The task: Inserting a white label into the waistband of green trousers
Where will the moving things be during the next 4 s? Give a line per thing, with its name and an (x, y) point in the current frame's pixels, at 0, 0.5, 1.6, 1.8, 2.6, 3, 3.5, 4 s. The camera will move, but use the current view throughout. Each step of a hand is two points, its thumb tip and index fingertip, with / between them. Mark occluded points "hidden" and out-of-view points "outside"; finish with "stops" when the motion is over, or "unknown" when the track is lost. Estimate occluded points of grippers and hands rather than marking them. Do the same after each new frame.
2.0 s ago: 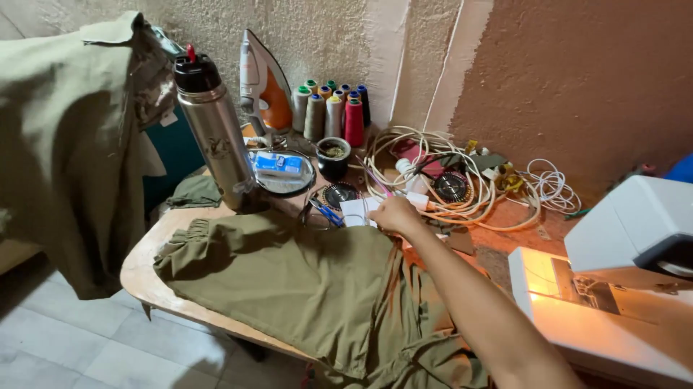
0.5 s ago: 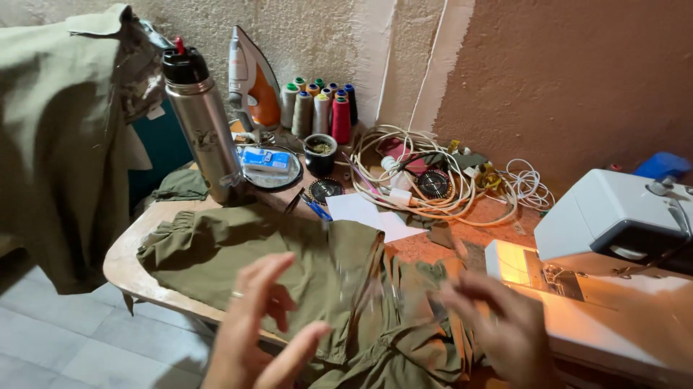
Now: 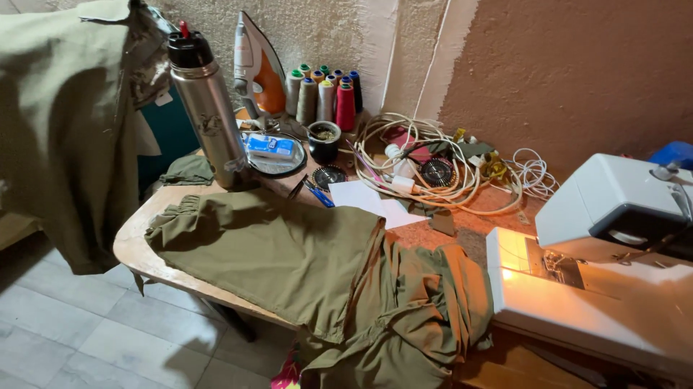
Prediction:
olive green trousers: (336, 283) (336, 283) (336, 283) (336, 283) (337, 278) (335, 294) (321, 287) (307, 279)

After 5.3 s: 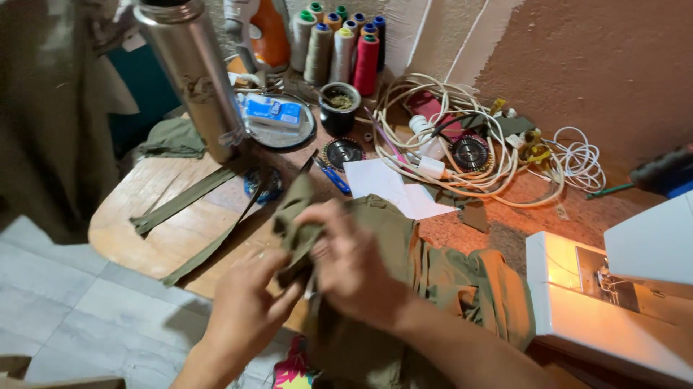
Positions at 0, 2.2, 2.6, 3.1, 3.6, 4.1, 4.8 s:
olive green trousers: (395, 276) (424, 297) (424, 297) (419, 290) stops

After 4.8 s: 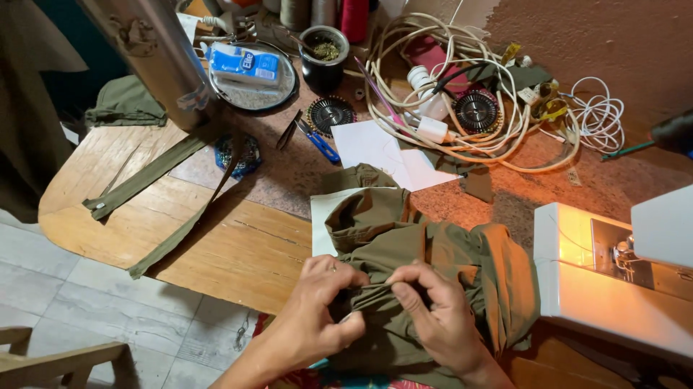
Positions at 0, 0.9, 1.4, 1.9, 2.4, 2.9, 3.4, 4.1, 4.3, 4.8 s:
left hand: (359, 315)/(365, 293) (345, 311)/(343, 303) (324, 292)/(328, 293) (322, 279)/(333, 278) (337, 263)/(341, 269) (333, 284)/(336, 291) (350, 313)/(356, 318) (364, 306)/(366, 312) (365, 306)/(367, 311) (381, 316)/(381, 324)
right hand: (397, 285)/(389, 285) (381, 305)/(373, 297) (371, 314)/(377, 294) (358, 351)/(389, 338) (386, 343)/(414, 345) (391, 359)/(439, 341) (374, 361)/(388, 303) (363, 359)/(404, 339) (365, 347)/(401, 339) (391, 350)/(396, 347)

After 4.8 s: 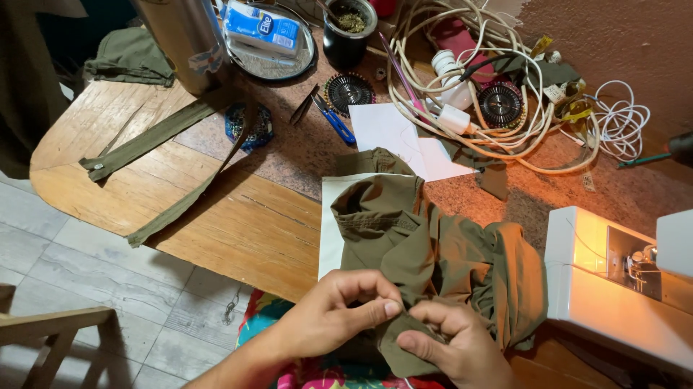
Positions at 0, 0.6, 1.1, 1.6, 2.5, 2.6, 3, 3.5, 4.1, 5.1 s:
olive green trousers: (433, 265) (434, 264) (432, 264) (434, 265) (434, 265) (433, 263) (434, 261) (412, 251) (402, 256) (390, 255)
small blue pin container: (249, 125) (249, 125) (249, 125) (249, 125) (249, 125) (249, 125) (249, 125) (249, 125) (249, 125) (284, 155)
left hand: (397, 305)/(396, 314) (399, 342)/(394, 319) (396, 340)/(386, 316) (391, 333)/(383, 320) (375, 330)/(366, 323) (372, 328)/(367, 323) (381, 345)/(381, 321) (385, 323)/(381, 319) (367, 318)/(373, 314) (366, 319)/(363, 315)
right hand: (400, 339)/(403, 337) (407, 331)/(396, 325) (409, 333)/(400, 327) (409, 335)/(398, 325) (390, 371)/(389, 336) (392, 366)/(388, 327) (398, 345)/(394, 329) (418, 266)/(403, 241) (297, 148)/(288, 134) (284, 149)/(281, 144)

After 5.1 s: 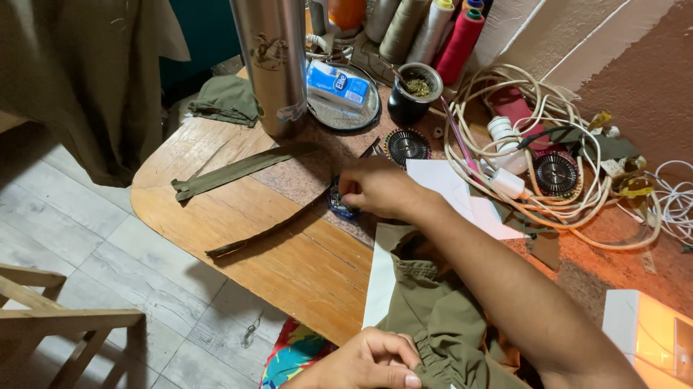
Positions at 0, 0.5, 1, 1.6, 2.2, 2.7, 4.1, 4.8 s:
olive green trousers: (444, 319) (446, 321) (460, 350) (477, 330) stops
left hand: (416, 382)/(412, 376) (415, 380)/(415, 376) (414, 368)/(420, 367) (435, 379)/(435, 379) (435, 377)/(433, 374) (434, 373)/(432, 370) (431, 373)/(426, 374) (433, 376)/(428, 375)
right hand: (346, 198)/(344, 193) (339, 198)/(338, 196) (406, 247)/(408, 253) outside/(466, 386) (463, 379)/(467, 375) (455, 375)/(459, 368) (452, 358)/(457, 360) (451, 366)/(451, 367)

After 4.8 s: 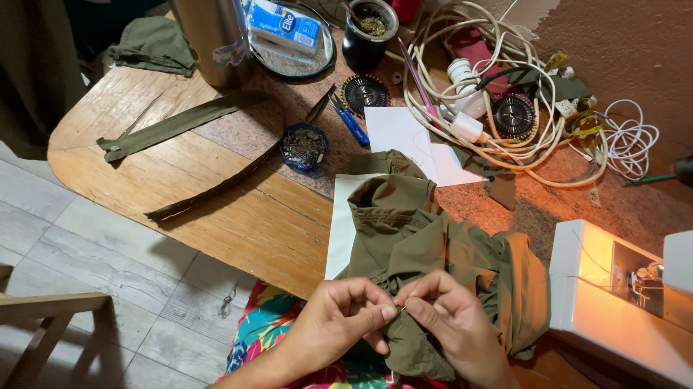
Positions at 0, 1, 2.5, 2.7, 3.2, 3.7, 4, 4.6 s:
metal safety pin: (402, 309) (389, 322) (394, 311) (394, 311) (394, 302) (390, 320) (391, 311) (396, 302)
left hand: (393, 312)/(389, 312) (391, 313)/(387, 318) (379, 324)/(375, 306) (379, 323)/(376, 308) (384, 324)/(380, 309) (386, 321)/(382, 306) (381, 321)/(375, 300) (375, 320)/(371, 295)
right hand: (411, 301)/(412, 303) (386, 331)/(395, 325) (407, 301)/(407, 304) (409, 298)/(405, 303) (409, 293)/(405, 298) (401, 300)/(397, 303) (404, 302)/(402, 304) (405, 301)/(407, 299)

